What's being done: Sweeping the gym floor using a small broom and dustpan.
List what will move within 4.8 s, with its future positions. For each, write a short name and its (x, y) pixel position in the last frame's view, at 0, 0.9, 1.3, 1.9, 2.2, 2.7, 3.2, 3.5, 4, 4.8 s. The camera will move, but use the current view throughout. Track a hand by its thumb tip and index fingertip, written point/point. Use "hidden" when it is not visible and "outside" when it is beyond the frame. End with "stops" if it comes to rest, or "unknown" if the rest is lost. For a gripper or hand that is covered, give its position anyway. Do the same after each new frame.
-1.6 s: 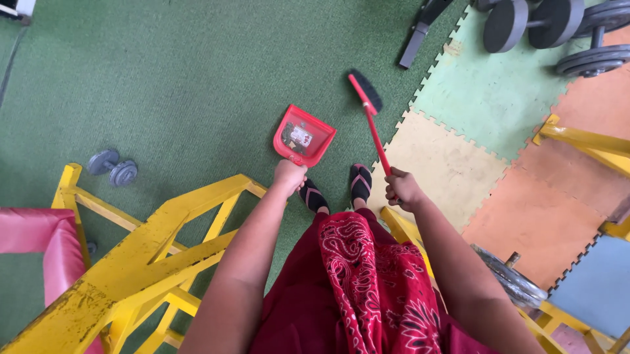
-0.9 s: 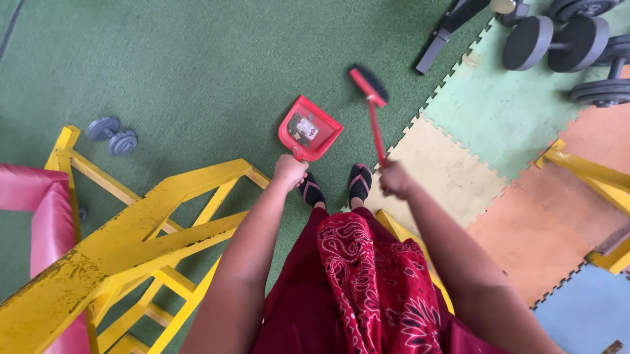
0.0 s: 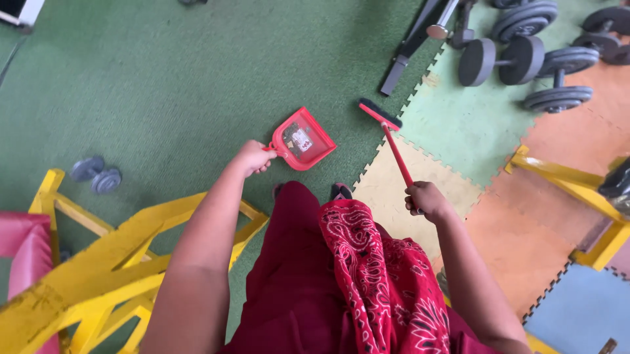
red dustpan: (303, 141) (289, 70) (277, 62) (265, 39) (268, 31) (257, 44) (215, 56) (197, 64) (188, 49) outside
small red broom with black bristles: (392, 144) (306, 96) (317, 53) outside outside (291, 40) outside (250, 68) (226, 0) outside
left hand: (275, 154)/(272, 158) (274, 85)/(270, 89) (240, 76)/(238, 80) (236, 66)/(238, 76) (253, 66)/(255, 74) (249, 64)/(248, 74) (196, 84)/(194, 97) (189, 86)/(183, 100) (164, 68)/(167, 80) outside/(166, 14)
right hand: (408, 190)/(405, 192) (293, 139)/(294, 138) (328, 109)/(325, 112) outside (365, 30)/(367, 34) (324, 67)/(323, 71) (322, 29)/(323, 31) (267, 114)/(272, 114) outside/(269, 4) outside

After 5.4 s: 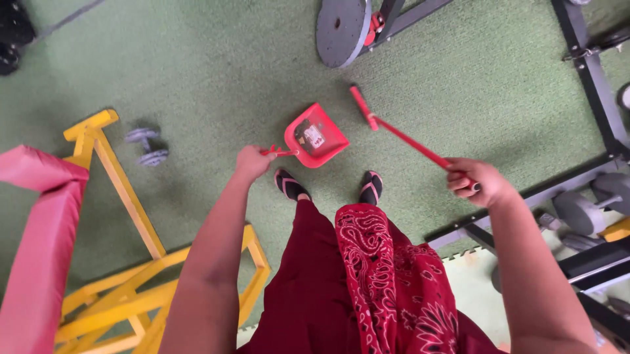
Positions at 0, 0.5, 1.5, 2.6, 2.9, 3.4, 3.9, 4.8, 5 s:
red dustpan: (315, 137) (254, 126) (218, 99) (209, 88) (203, 92) (183, 99) (139, 49) outside outside
small red broom with black bristles: (402, 136) (323, 121) (254, 110) (231, 72) (251, 36) (185, 93) outside outside outside
left hand: (275, 154)/(268, 155) (233, 144)/(229, 151) (202, 127)/(203, 134) (195, 109)/(194, 125) (198, 122)/(195, 133) (171, 117)/(167, 129) (122, 86)/(127, 96) (136, 16)/(139, 28) (136, 14)/(137, 26)
right hand: (448, 165)/(439, 161) (312, 170)/(315, 172) (263, 156)/(270, 145) (283, 83)/(275, 81) (274, 89)/(273, 78) (222, 123)/(219, 117) (229, 13)/(233, 11) (213, 2)/outside (212, 21)/(214, 12)

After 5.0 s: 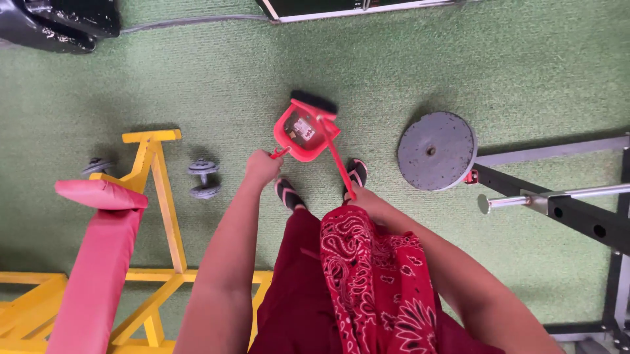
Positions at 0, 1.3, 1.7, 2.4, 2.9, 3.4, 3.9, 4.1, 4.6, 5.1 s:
red dustpan: (305, 131) (260, 111) (301, 61) (307, 33) (295, 33) (287, 39) (340, 27) (395, 29) (451, 28) (446, 30)
small red broom with black bristles: (330, 142) (300, 134) (428, 66) (325, 60) (386, 49) (290, 58) (414, 53) (497, 61) (580, 67) (482, 61)
left hand: (280, 162)/(276, 169) (240, 122)/(235, 123) (254, 79)/(251, 82) (285, 41)/(270, 40) (275, 34)/(263, 34) (265, 34)/(258, 40) (306, 27)/(301, 30) (347, 23)/(341, 27) (402, 35)/(394, 36) (404, 35)/(397, 34)
right hand: (352, 201)/(351, 181) (340, 189)/(334, 178) (441, 103)/(445, 106) (324, 116)/(329, 114) (353, 103)/(359, 98) (290, 123)/(302, 108) (394, 114)/(394, 116) (471, 111)/(470, 115) (528, 102)/(525, 103) (479, 128)/(475, 118)

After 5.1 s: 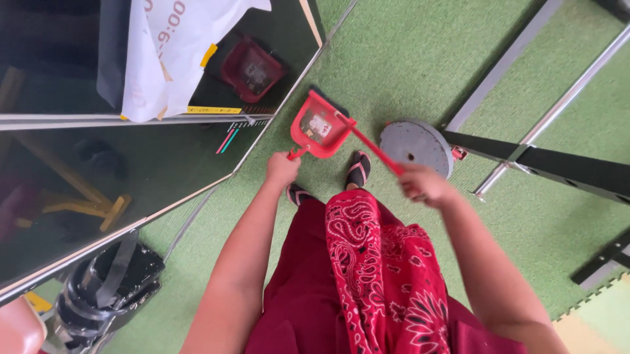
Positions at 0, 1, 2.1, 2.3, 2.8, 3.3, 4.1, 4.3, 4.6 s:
red dustpan: (321, 126) (297, 139) (384, 35) (388, 30) (394, 26) outside outside outside outside
small red broom with black bristles: (359, 135) (321, 155) (532, 18) (470, 37) (462, 32) (483, 38) outside outside outside
left hand: (299, 158)/(295, 159) (283, 147)/(281, 155) (354, 59)/(351, 66) (361, 57)/(357, 65) (372, 35)/(364, 39) (388, 16)/(382, 14) outside outside outside
right hand: (401, 180)/(394, 169) (335, 203)/(334, 196) (514, 64)/(513, 68) (443, 101)/(443, 107) (500, 98)/(491, 92) (450, 93)/(448, 94) outside outside outside

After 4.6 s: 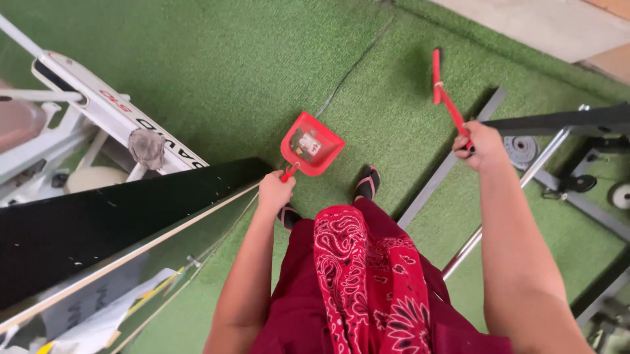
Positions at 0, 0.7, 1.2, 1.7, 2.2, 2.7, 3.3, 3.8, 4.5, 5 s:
red dustpan: (311, 145) (314, 138) (297, 122) (256, 90) (241, 91) (233, 78) (234, 72) (230, 68) (207, 89) (178, 79)
small red broom with black bristles: (448, 103) (350, 148) (351, 77) (360, 21) (275, 91) outside (243, 18) outside (231, 71) (158, 9)
left hand: (292, 178)/(285, 173) (309, 163)/(302, 163) (276, 151)/(261, 145) (246, 122)/(238, 121) (236, 120)/(232, 126) (221, 121)/(222, 126) (248, 99)/(249, 107) (236, 108)/(238, 115) (226, 115)/(228, 122) (187, 110)/(191, 119)
right hand: (461, 126)/(466, 132) (375, 191)/(370, 187) (409, 98)/(395, 91) (369, 55)/(372, 53) (307, 116)/(301, 108) outside (296, 41)/(286, 33) outside (275, 74)/(273, 72) outside

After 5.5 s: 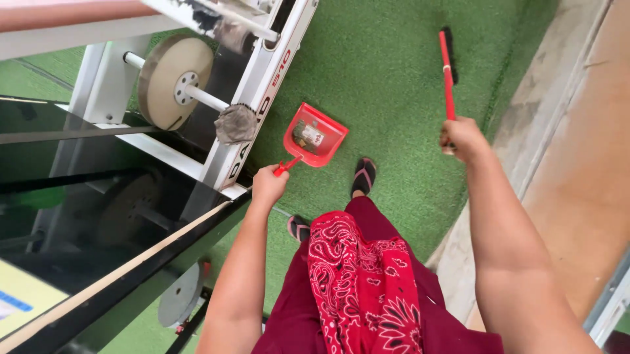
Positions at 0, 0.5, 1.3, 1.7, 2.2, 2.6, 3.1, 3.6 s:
red dustpan: (314, 136) (315, 115) (296, 121) (296, 112) (347, 34) (367, 3) (365, 1) (355, 5)
small red broom with black bristles: (449, 86) (337, 138) (331, 116) (331, 108) (477, 11) outside (415, 5) outside
left hand: (286, 172)/(279, 165) (303, 146)/(298, 145) (278, 141)/(275, 144) (275, 112)/(276, 117) (309, 63)/(305, 60) (341, 33)/(332, 32) (347, 21)/(336, 25) (342, 28)/(335, 32)
right hand: (442, 128)/(443, 128) (365, 179)/(359, 180) (330, 169)/(335, 161) (374, 162)/(369, 146) (485, 56)/(489, 56) (468, 22)/(469, 22) (467, 45)/(453, 41) (452, 35)/(458, 35)

